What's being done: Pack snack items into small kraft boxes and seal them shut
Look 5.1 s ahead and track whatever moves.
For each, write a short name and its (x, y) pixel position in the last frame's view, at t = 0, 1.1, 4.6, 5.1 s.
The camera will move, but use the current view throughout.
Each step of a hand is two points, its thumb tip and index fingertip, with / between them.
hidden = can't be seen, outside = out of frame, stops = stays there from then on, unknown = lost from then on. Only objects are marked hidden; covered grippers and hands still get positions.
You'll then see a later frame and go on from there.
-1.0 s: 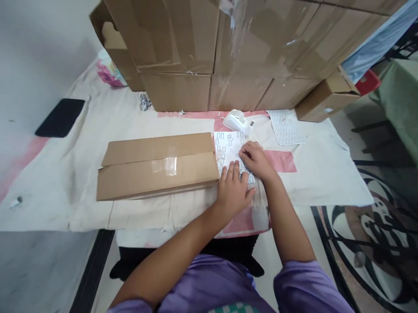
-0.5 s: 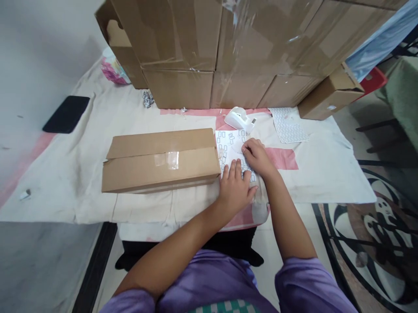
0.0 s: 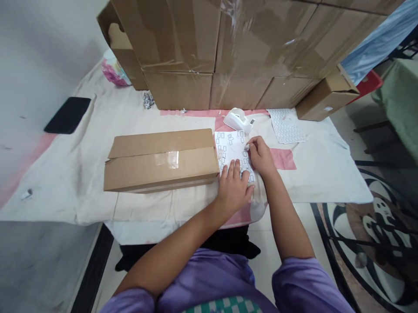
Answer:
taped kraft box: (163, 160) (163, 160) (148, 171) (154, 168)
small label sticker: (247, 147) (249, 152) (211, 166) (212, 169)
left hand: (252, 185)/(245, 174) (238, 162)/(241, 168) (83, 150)/(99, 158) (87, 153)/(118, 143)
right hand: (251, 145)/(249, 145) (251, 152)/(247, 152) (212, 171)/(212, 167) (212, 172)/(211, 170)

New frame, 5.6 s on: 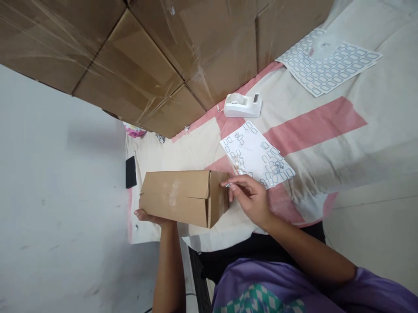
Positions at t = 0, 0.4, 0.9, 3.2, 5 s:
taped kraft box: (183, 197) (183, 198) (184, 200) (194, 170) (197, 179)
left hand: (136, 211)/(153, 190) (135, 211)/(147, 191) (136, 210)/(148, 192) (152, 192)/(158, 187) (144, 213)/(163, 192)
right hand: (231, 186)/(227, 182) (223, 187)/(222, 188) (225, 190)/(224, 190) (225, 198)/(221, 182) (226, 232)/(210, 199)

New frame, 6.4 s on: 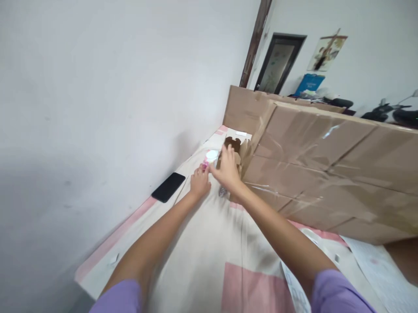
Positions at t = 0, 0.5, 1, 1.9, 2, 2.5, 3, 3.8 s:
kraft box with loose flaps: (233, 151) (226, 149) (208, 215) (301, 295) (313, 311) outside outside outside
pink and white snack pack: (210, 158) (200, 191) (176, 269) outside outside outside outside (267, 304)
right hand: (214, 163)/(224, 145) (210, 161)/(213, 163) (220, 273)/(232, 278) outside outside outside outside outside/(284, 300)

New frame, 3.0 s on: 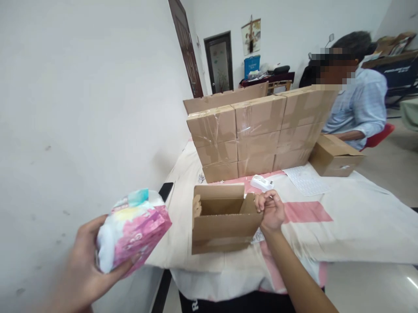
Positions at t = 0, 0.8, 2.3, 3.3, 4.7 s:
kraft box with loose flaps: (225, 220) (221, 222) (221, 220) (216, 217) (217, 212)
pink and white snack pack: (207, 235) (199, 203) (209, 209) (220, 217) (216, 210)
right hand: (276, 196)/(267, 201) (253, 227)/(246, 217) (236, 244)/(240, 204) (236, 242)/(238, 203) (235, 229)/(232, 214)

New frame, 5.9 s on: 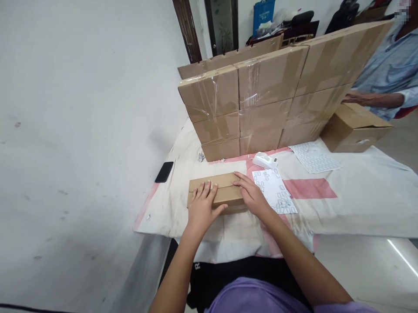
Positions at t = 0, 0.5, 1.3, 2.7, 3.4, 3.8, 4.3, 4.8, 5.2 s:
kraft box with loose flaps: (217, 194) (218, 195) (218, 185) (219, 172) (218, 171) (211, 171) stops
left hand: (225, 205)/(218, 185) (224, 205)/(219, 185) (226, 193)/(219, 175) (224, 180)/(218, 166) (224, 181)/(219, 165) (271, 180)/(275, 161) (277, 169)/(269, 149) (278, 168)/(272, 150) (279, 169)/(274, 151)
right hand: (242, 188)/(231, 185) (241, 189)/(230, 184) (267, 166)/(270, 154) (267, 163)/(266, 154) (267, 161)/(272, 162) (273, 158)/(272, 162) (273, 161)/(273, 161) (276, 160)/(275, 162) (276, 158)/(279, 160)

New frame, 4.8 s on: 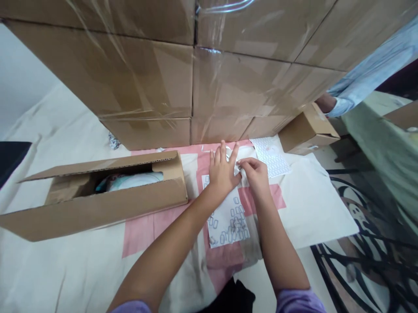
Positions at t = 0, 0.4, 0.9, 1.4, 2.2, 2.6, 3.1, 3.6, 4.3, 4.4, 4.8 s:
left hand: (239, 169)/(237, 143) (240, 171)/(239, 145) (241, 170)/(238, 144) (241, 172)/(238, 146) (240, 171)/(243, 152) (237, 162)/(241, 155) (239, 158)/(242, 156) (240, 158)/(241, 158) (239, 161)/(239, 157) (238, 161)/(239, 156) (238, 159)/(239, 152)
right hand: (241, 160)/(238, 162) (241, 158)/(244, 162) (243, 162)/(244, 168) (248, 166)/(245, 167) (246, 165)/(245, 166) (248, 163)/(242, 163) (255, 159)/(243, 159) (264, 152)/(247, 156) (246, 168)/(244, 166) (250, 167)/(245, 167) (263, 170)/(250, 167)

